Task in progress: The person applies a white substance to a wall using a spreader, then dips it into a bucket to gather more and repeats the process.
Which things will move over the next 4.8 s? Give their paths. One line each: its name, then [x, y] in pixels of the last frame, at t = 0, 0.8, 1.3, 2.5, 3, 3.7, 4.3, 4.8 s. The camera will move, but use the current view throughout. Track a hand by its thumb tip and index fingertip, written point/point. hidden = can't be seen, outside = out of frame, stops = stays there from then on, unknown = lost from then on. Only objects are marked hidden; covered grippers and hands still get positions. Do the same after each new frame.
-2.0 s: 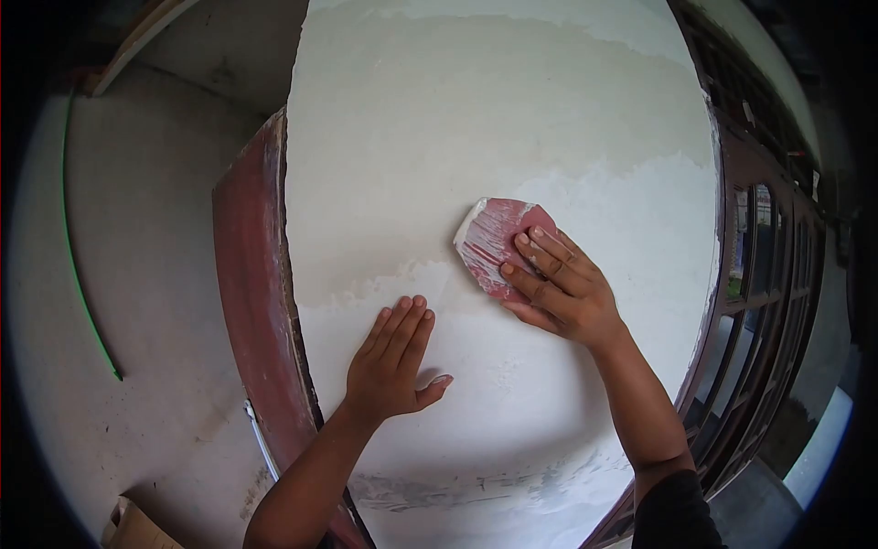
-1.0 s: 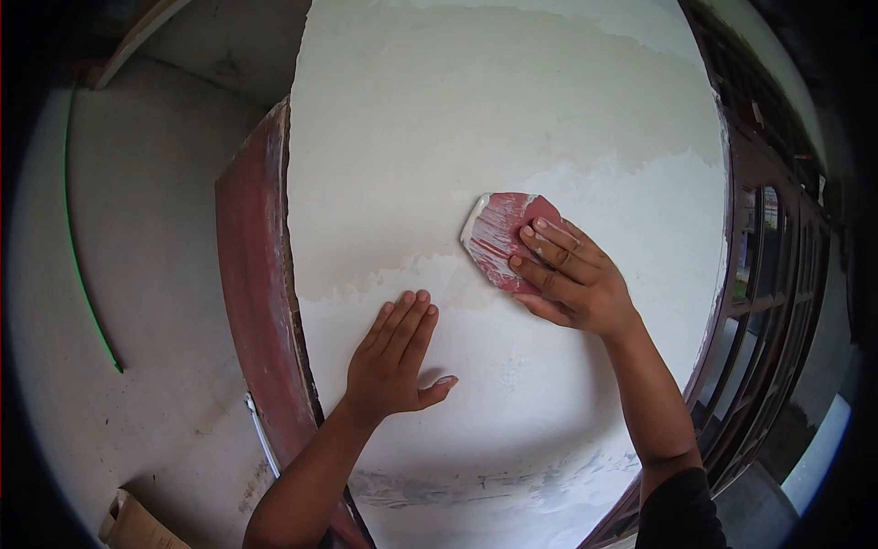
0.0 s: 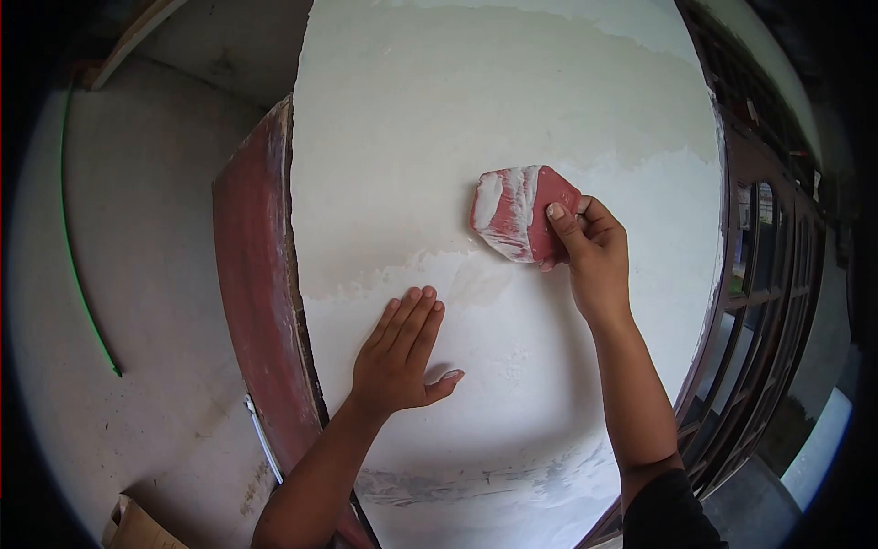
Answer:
red plastic spreader: [525, 214] [554, 222] [565, 227] [506, 222] [503, 225] [540, 227] [566, 228] [484, 218]
right hand: [555, 201]/[548, 207] [579, 208]/[577, 219] [591, 212]/[587, 221] [533, 210]/[531, 219] [534, 213]/[534, 222] [567, 215]/[565, 223] [596, 215]/[588, 225] [513, 204]/[512, 210]

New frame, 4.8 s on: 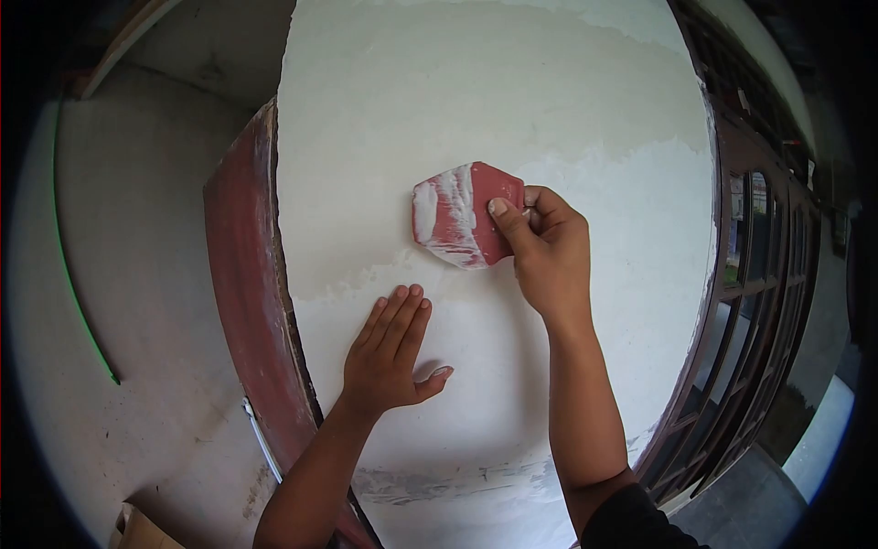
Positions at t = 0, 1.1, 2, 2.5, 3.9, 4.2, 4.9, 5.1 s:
red plastic spreader: [468, 214] [499, 214] [525, 222] [547, 232] outside outside outside outside
right hand: [497, 198]/[497, 205] [539, 198]/[533, 208] [553, 210]/[549, 217] [577, 222]/[574, 231] outside outside outside outside

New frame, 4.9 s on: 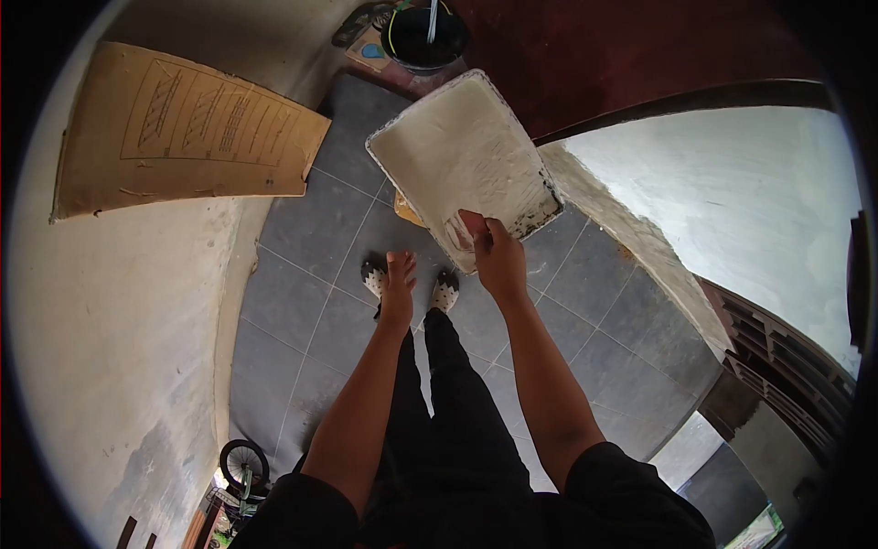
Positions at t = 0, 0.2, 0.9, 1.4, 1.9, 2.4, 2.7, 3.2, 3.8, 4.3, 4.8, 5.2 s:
red plastic spreader: [468, 229] [459, 224] [457, 217] [457, 213] [467, 235] [470, 218] [468, 225] [458, 220] [453, 217] [451, 211] [446, 216] [473, 206]
right hand: [483, 235]/[484, 223] [472, 227]/[474, 218] [468, 218]/[473, 209] [468, 214]/[470, 207] [478, 233]/[481, 227] [480, 214]/[479, 212] [475, 226]/[477, 221] [468, 214]/[469, 210] [463, 215]/[469, 208] [464, 209]/[469, 205] [461, 213]/[465, 207] [479, 209]/[484, 206]

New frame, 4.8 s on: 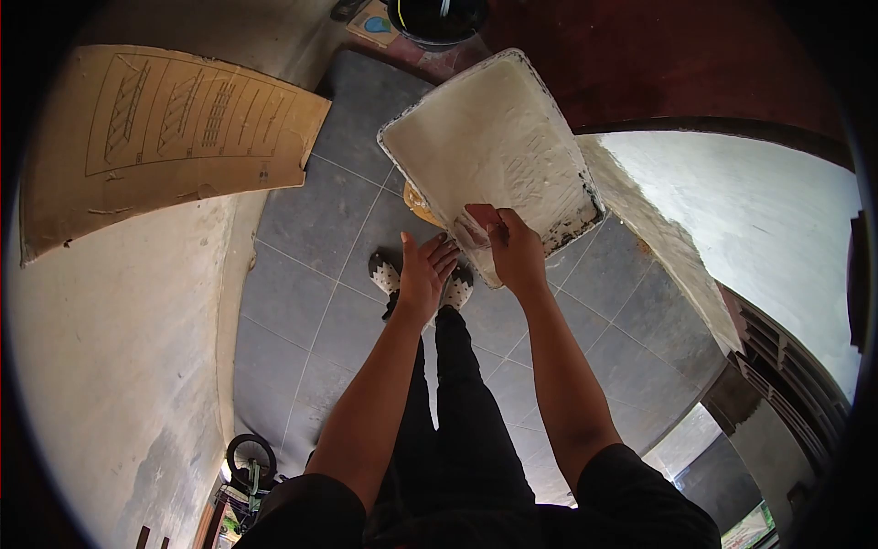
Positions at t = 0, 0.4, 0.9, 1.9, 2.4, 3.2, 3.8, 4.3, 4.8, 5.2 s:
red plastic spreader: [476, 225] [508, 214] [520, 217] [476, 257] [481, 300] [517, 305] [494, 244] [513, 235] [516, 262] [528, 258]
right hand: [494, 223]/[498, 214] [515, 218]/[521, 213] [534, 220]/[537, 217] [472, 278]/[474, 255] [475, 319]/[481, 302] [517, 316]/[526, 304] [509, 250]/[506, 233] [524, 238]/[525, 224] [542, 268]/[531, 254] [557, 262]/[532, 253]

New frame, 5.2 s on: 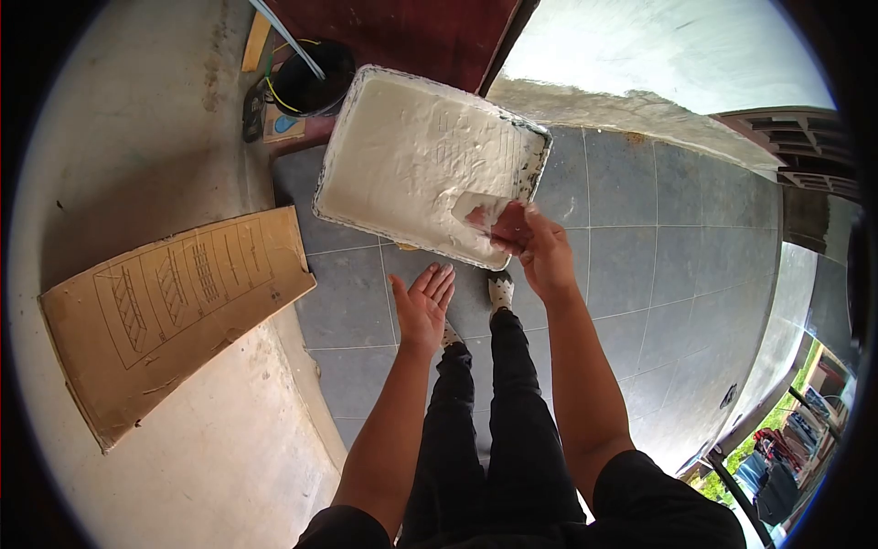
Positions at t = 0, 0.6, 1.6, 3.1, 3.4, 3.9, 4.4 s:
left hand: [387, 273]/[439, 263] [372, 296]/[428, 278] unknown
right hand: [523, 207]/[500, 216] [556, 214]/[524, 211] unknown

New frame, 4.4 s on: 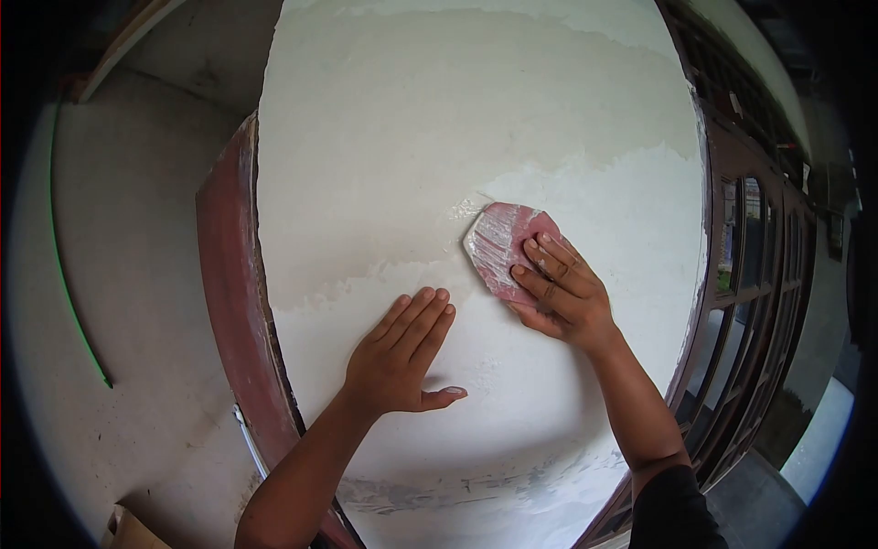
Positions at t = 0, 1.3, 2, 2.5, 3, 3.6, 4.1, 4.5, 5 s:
red plastic spreader: [512, 251] [521, 221] [516, 255] [504, 245] [509, 252] [519, 258] [516, 245] [516, 236] [507, 234]
right hand: [512, 300]/[513, 270] [513, 265]/[516, 232] [516, 301]/[510, 274] [508, 297]/[504, 269] [509, 301]/[504, 275] [520, 308]/[518, 282] [515, 296]/[514, 266] [514, 284]/[514, 253] [507, 289]/[507, 258]

